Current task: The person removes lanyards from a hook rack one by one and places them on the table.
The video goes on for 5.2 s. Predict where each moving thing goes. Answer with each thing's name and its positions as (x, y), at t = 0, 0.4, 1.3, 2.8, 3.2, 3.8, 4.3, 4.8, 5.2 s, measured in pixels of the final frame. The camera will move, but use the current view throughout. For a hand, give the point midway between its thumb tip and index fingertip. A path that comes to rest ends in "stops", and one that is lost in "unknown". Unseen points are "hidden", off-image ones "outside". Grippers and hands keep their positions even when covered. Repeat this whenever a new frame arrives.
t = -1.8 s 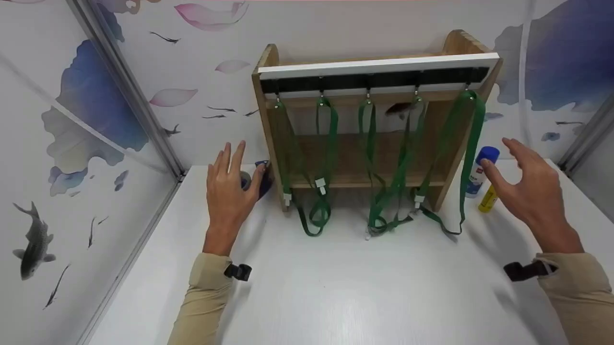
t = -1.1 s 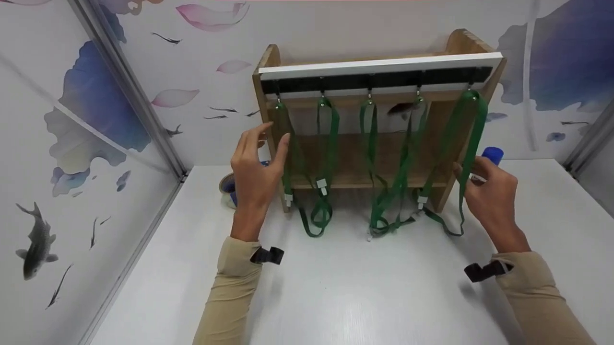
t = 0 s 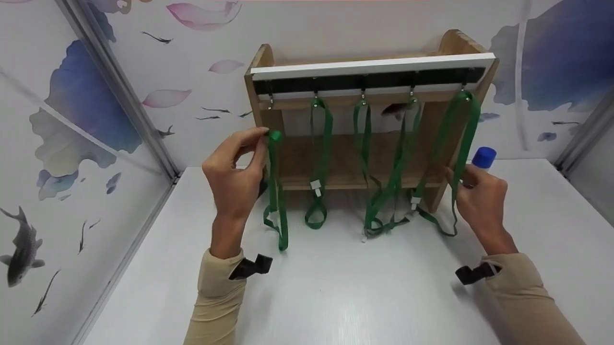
green lanyard: (275, 190) (261, 191) (246, 223) (234, 226) stops
green lanyard: (319, 165) (319, 165) (319, 165) (319, 165) (321, 163) (324, 164) (325, 174) (309, 230) (266, 248)
left hand: (269, 136) (240, 137) (268, 201) (315, 165) (325, 159) (332, 161) (324, 165) (306, 206) (257, 221)

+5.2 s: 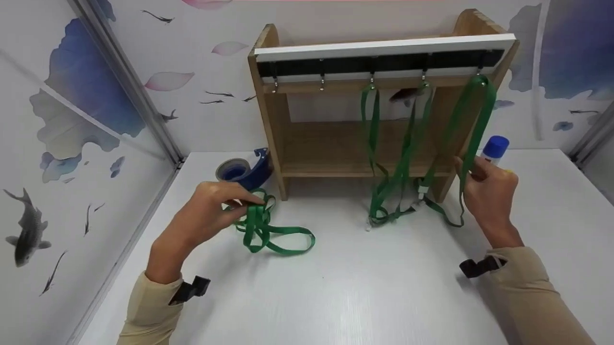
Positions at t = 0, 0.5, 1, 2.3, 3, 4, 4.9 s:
green lanyard: (269, 236) (247, 249) (271, 260) (241, 257) stops
green lanyard: (374, 157) (374, 157) (374, 157) (374, 157) (371, 157) (340, 196) (307, 201)
left hand: (260, 207) (245, 231) (283, 237) (326, 175) (377, 156) (339, 156) (314, 168)

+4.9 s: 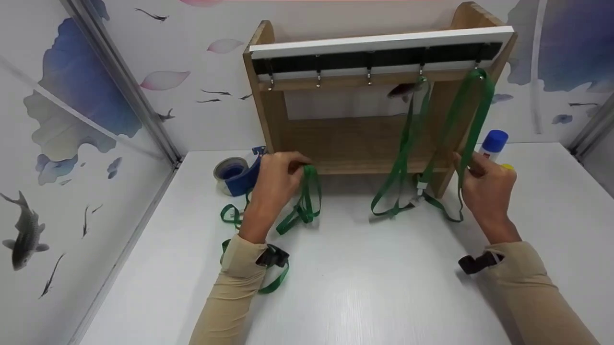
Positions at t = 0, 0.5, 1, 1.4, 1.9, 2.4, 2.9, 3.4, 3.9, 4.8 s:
green lanyard: (305, 199) (331, 198) (325, 203) (321, 213) (302, 216) stops
green lanyard: (404, 155) (404, 155) (404, 155) (404, 155) (404, 155) (404, 155) (409, 142) (403, 189) (391, 206) (379, 169)
left hand: (312, 166) (332, 170) (323, 182) (303, 202) (324, 199) (394, 157) (410, 144) (417, 151) (404, 168) (383, 137)

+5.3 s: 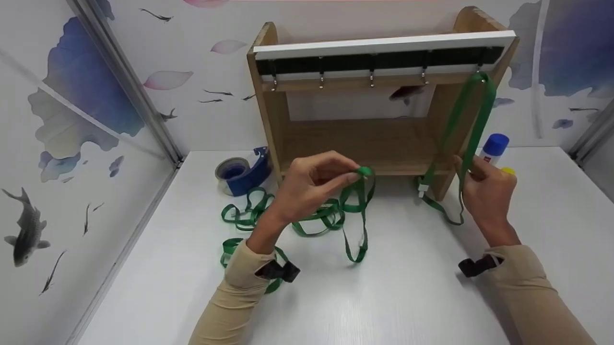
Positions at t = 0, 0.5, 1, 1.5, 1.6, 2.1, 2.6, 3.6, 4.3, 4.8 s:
green lanyard: (358, 209) (350, 246) (353, 257) (357, 257) (353, 259) (349, 268) stops
green lanyard: (460, 148) (460, 148) (460, 148) (460, 148) (460, 148) (460, 148) (460, 148) (467, 148) (445, 157) (420, 186)
left hand: (361, 176) (368, 224) (368, 235) (369, 245) (366, 249) (369, 260) (387, 210) (472, 151) (448, 129) (429, 147)

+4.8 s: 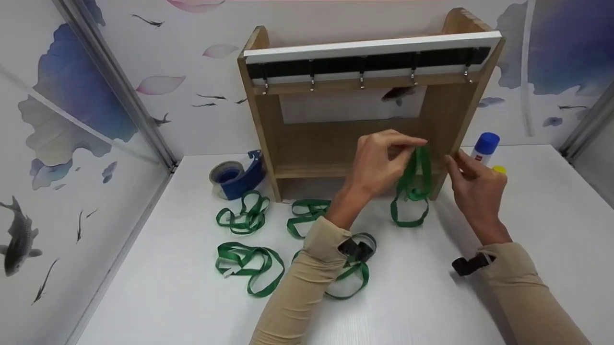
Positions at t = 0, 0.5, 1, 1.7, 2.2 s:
green lanyard: (413, 186) (388, 205) (402, 210) stops
left hand: (420, 147) (397, 178) (409, 189) (388, 204) (396, 213)

